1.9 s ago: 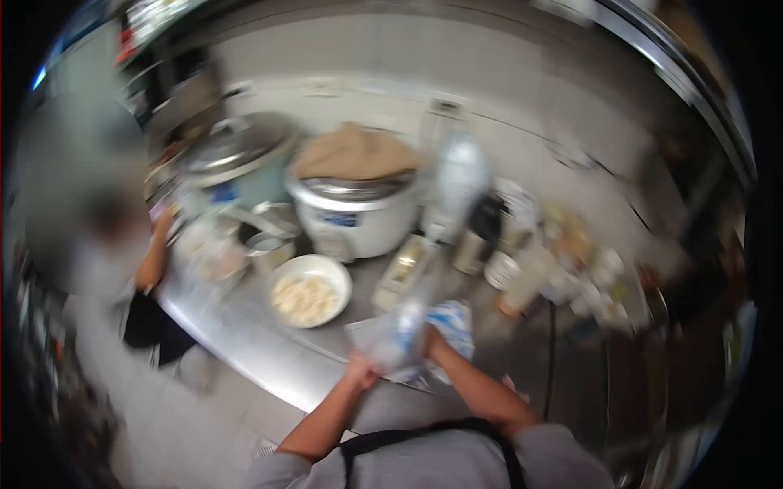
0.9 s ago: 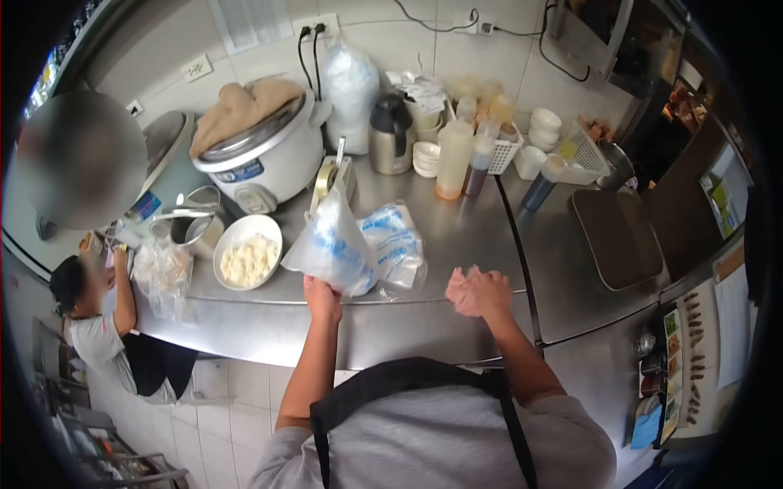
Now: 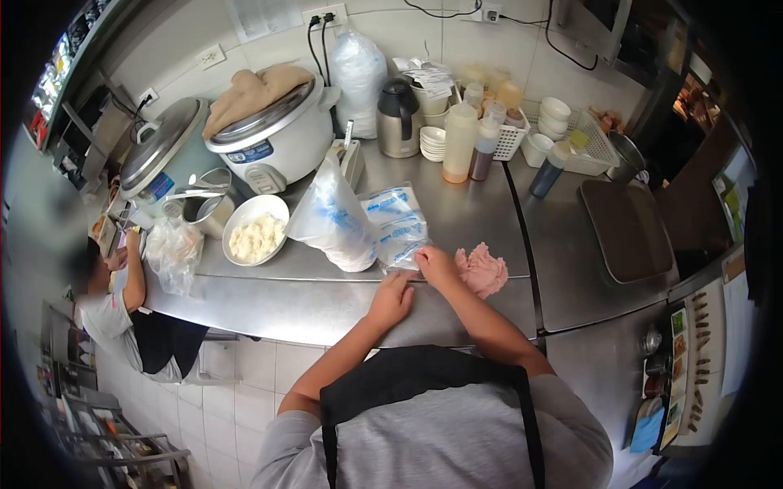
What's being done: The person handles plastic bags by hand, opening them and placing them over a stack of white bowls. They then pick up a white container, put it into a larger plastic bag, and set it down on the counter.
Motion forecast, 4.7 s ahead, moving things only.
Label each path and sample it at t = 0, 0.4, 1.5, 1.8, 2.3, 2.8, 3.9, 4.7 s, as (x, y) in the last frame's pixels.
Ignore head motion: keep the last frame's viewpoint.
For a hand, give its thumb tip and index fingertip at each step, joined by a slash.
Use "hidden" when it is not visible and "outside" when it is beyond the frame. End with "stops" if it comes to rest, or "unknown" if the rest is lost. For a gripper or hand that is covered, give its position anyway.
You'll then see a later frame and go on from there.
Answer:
clear plastic bag: hidden hidden (424, 280) (474, 243) (410, 249) (416, 259) (311, 322) (299, 205)
left hand: (410, 286)/(412, 272) (417, 270)/(418, 257) (413, 257)/(404, 243) (420, 282)/(418, 258) (405, 238)/(414, 235) (407, 262)/(409, 258) (307, 293)/(338, 297) (263, 184)/(283, 161)
right hand: (418, 256)/(421, 257) (426, 255)/(425, 250) (411, 301)/(410, 298) (524, 258)/(526, 254) (480, 265)/(488, 264) (464, 272)/(477, 238) (364, 280)/(358, 293) (318, 140)/(320, 151)

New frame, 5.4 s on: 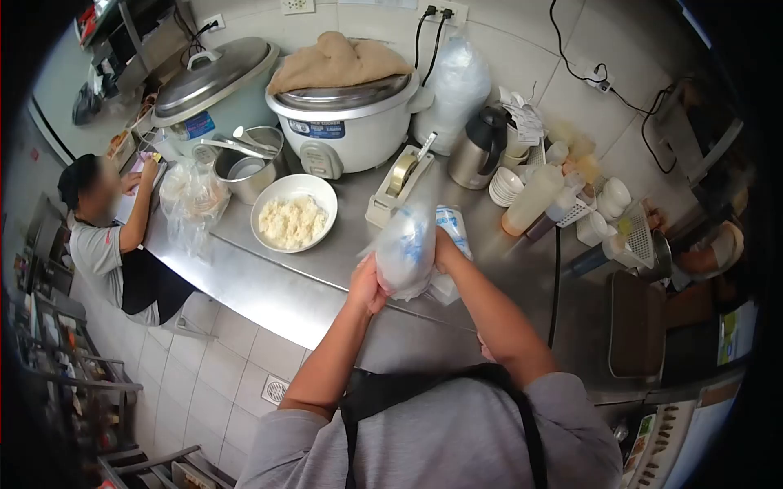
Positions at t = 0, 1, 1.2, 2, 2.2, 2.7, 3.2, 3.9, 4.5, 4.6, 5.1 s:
clear plastic bag: hidden hidden hidden hidden (455, 298) (478, 292) (468, 299) (450, 306) (442, 332) (429, 336) (454, 323)
left hand: (381, 254)/(392, 248) (406, 329)/(385, 293) (434, 333)/(434, 309) (452, 305)/(462, 283) (458, 310)/(463, 287) (477, 269)/(481, 260) (460, 294)/(466, 273) (399, 311)/(415, 285) (396, 324)/(404, 300) (388, 319)/(397, 300) (419, 344)/(403, 306)
right hand: (417, 227)/(405, 232) (442, 290)/(455, 266) (495, 332)/(504, 319) (452, 309)/(452, 305) (512, 319)/(510, 318) (533, 316)/(538, 308) (497, 322)/(492, 305) (506, 307)/(496, 279) (462, 333)/(449, 321) (463, 343)/(454, 333) (487, 315)/(483, 313)

